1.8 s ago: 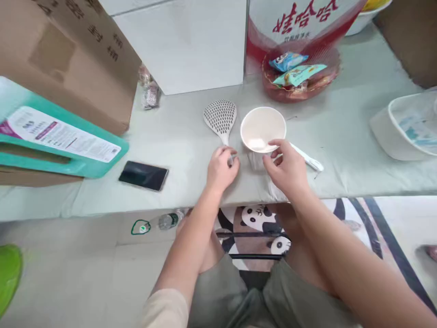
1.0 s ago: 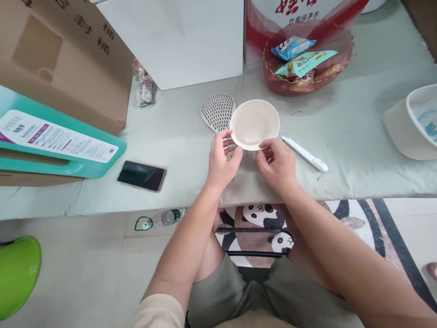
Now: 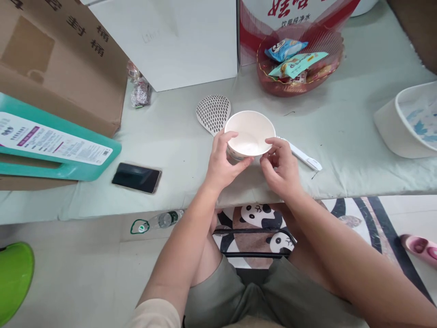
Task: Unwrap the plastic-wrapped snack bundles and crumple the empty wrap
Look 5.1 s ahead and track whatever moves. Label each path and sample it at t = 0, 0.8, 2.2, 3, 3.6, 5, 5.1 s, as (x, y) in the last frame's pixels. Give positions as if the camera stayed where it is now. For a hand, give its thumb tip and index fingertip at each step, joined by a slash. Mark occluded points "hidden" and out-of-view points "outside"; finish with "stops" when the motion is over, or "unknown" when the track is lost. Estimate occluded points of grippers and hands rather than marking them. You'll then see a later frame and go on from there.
white paper cup with blue print: (249, 136) (264, 143) (256, 126) (241, 74) stops
white utility knife: (302, 156) (302, 156) (302, 156) hidden hidden (295, 148) (294, 147)
clear plastic wrap: (141, 94) (141, 94) (141, 94) (141, 94) (141, 96) (252, 125) (254, 125)
bunch of brown, red and green snack packets: (141, 95) (141, 95) (141, 95) (141, 95) (141, 98) (255, 132) (257, 131)
left hand: (250, 159)/(237, 136) (258, 168)/(254, 147) (218, 155)/(219, 142) (145, 135)/(156, 130) (127, 146)/(137, 138) (268, 135)/(256, 128) (270, 137)/(257, 127)
right hand: (263, 160)/(264, 144) (260, 163)/(255, 162) (247, 158)/(246, 152) (186, 131)/(186, 120) (137, 120)/(139, 111) (298, 155)/(299, 147) (298, 155)/(294, 152)

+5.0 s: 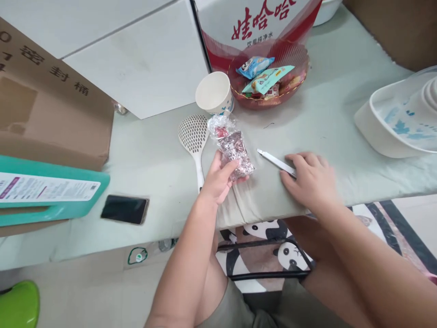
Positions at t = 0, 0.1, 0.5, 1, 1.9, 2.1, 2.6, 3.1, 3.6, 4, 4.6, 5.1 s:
white utility knife: (279, 163) (276, 162) (263, 164) (254, 176) (245, 187) (242, 188) (253, 180) (295, 163) stops
clear plastic wrap: (231, 146) (233, 145) (231, 147) (244, 144) (221, 140) (214, 141) (175, 145) (233, 159) (228, 160) (221, 175) (240, 201) (241, 199)
bunch of brown, red and green snack packets: (234, 152) (236, 151) (234, 152) (245, 152) (225, 145) (218, 147) (180, 148) (237, 167) (232, 163) (223, 168) (246, 196) (242, 196)
left hand: (243, 158)/(234, 149) (245, 160)/(235, 148) (242, 164)/(234, 150) (246, 162)/(246, 151) (219, 147)/(220, 137) (212, 148)/(213, 138) (172, 148)/(181, 134) (234, 160)/(245, 159) (220, 148)/(233, 152) (216, 150)/(228, 152) (255, 205)/(262, 193) (245, 205)/(253, 190)
right hand: (283, 169)/(284, 160) (283, 169)/(280, 165) (264, 173)/(262, 179) (247, 183)/(247, 189) (239, 194)/(241, 206) (238, 198)/(240, 208) (250, 188)/(246, 194) (265, 177)/(265, 167) (253, 196)/(252, 202) (256, 197)/(251, 194) (258, 179)/(260, 166) (263, 174)/(276, 174)

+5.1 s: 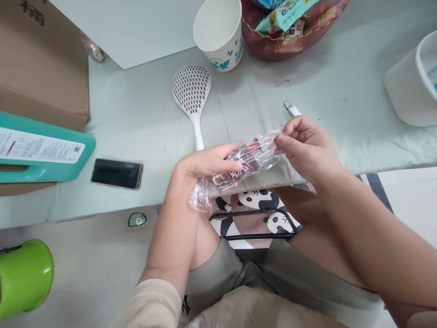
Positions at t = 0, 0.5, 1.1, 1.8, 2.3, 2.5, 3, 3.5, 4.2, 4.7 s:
clear plastic wrap: (242, 165) (232, 119) (236, 122) (234, 119) (235, 115) (240, 128) (267, 131) (249, 139) (253, 125) (252, 135)
bunch of brown, red and green snack packets: (244, 161) (234, 124) (236, 124) (238, 123) (239, 127) (244, 129) (272, 137) (272, 137) (279, 135) (268, 141)
left hand: (248, 168)/(256, 155) (230, 112)/(233, 106) (232, 113)/(229, 103) (236, 115)/(233, 103) (236, 115)/(232, 109) (239, 118)/(245, 111) (268, 132)/(249, 112) (218, 109)/(217, 126) (211, 103)/(221, 116) (196, 104)/(210, 130)
right hand: (272, 136)/(286, 137) (251, 156)/(257, 148) (257, 146)/(264, 135) (250, 154)/(260, 149) (254, 165)/(239, 166) (256, 163)/(248, 156) (258, 145)/(276, 118) (274, 135)/(275, 120) (283, 131)/(275, 129) (276, 131)/(257, 142)

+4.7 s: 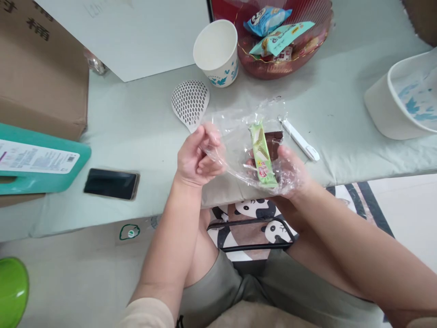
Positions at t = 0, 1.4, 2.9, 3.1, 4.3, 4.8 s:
clear plastic wrap: (249, 148) (241, 130) (226, 140) (225, 143) (241, 172) (235, 171)
bunch of brown, red and green snack packets: (264, 153) (292, 143) (338, 135) (322, 98) (287, 29) (287, 29)
left hand: (196, 118)/(209, 143) (183, 99)/(197, 122) (183, 114)/(185, 125) (185, 113)/(189, 125) (233, 141)/(240, 164) (188, 108)/(212, 115)
right hand: (271, 145)/(254, 153) (282, 137)/(290, 135) (346, 121)/(335, 120) (307, 81)/(314, 85) (255, 172)/(252, 140) (257, 163)/(247, 145)

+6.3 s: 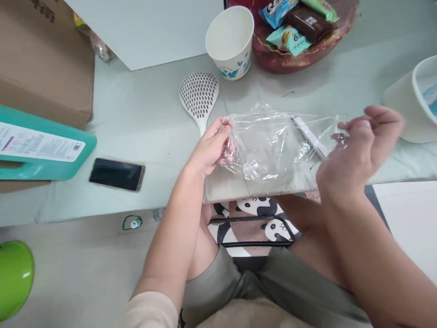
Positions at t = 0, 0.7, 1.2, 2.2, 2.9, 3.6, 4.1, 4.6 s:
clear plastic wrap: (271, 146) (242, 129) (241, 129) (225, 202) (243, 142) (238, 139) (237, 145) (239, 147)
left hand: (235, 122)/(231, 130) (206, 116)/(202, 122) (182, 116)/(182, 120) unknown
right hand: (347, 127)/(359, 119) (279, 156)/(275, 160) (297, 152)/(291, 157) (246, 164)/(240, 135) (275, 130)/(275, 129) (272, 146)/(268, 144) (282, 133)/(278, 136) (289, 127)/(287, 127)

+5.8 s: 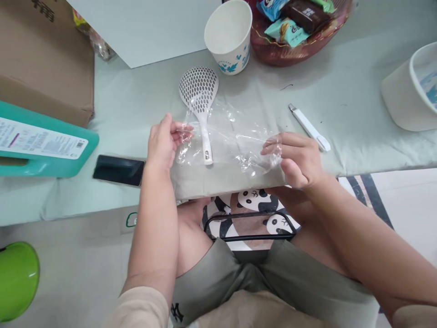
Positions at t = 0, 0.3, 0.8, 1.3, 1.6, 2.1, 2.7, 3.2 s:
clear plastic wrap: (229, 138) (227, 144) (230, 143) (238, 137) (239, 138) (240, 134) (233, 139) (230, 138)
left hand: (172, 113)/(185, 128) (186, 116)/(184, 127) (180, 121)/(184, 120) (197, 134)/(178, 102) (202, 130)/(197, 126) (194, 124)/(188, 123) (195, 133)/(185, 122) (179, 116)/(177, 128)
right hand: (279, 157)/(261, 161) (274, 140)/(263, 151) (272, 140)/(274, 141) (283, 133)/(288, 127) (274, 137)/(283, 133) (281, 131)/(283, 125) (267, 148)/(275, 141) (273, 148)/(275, 149)

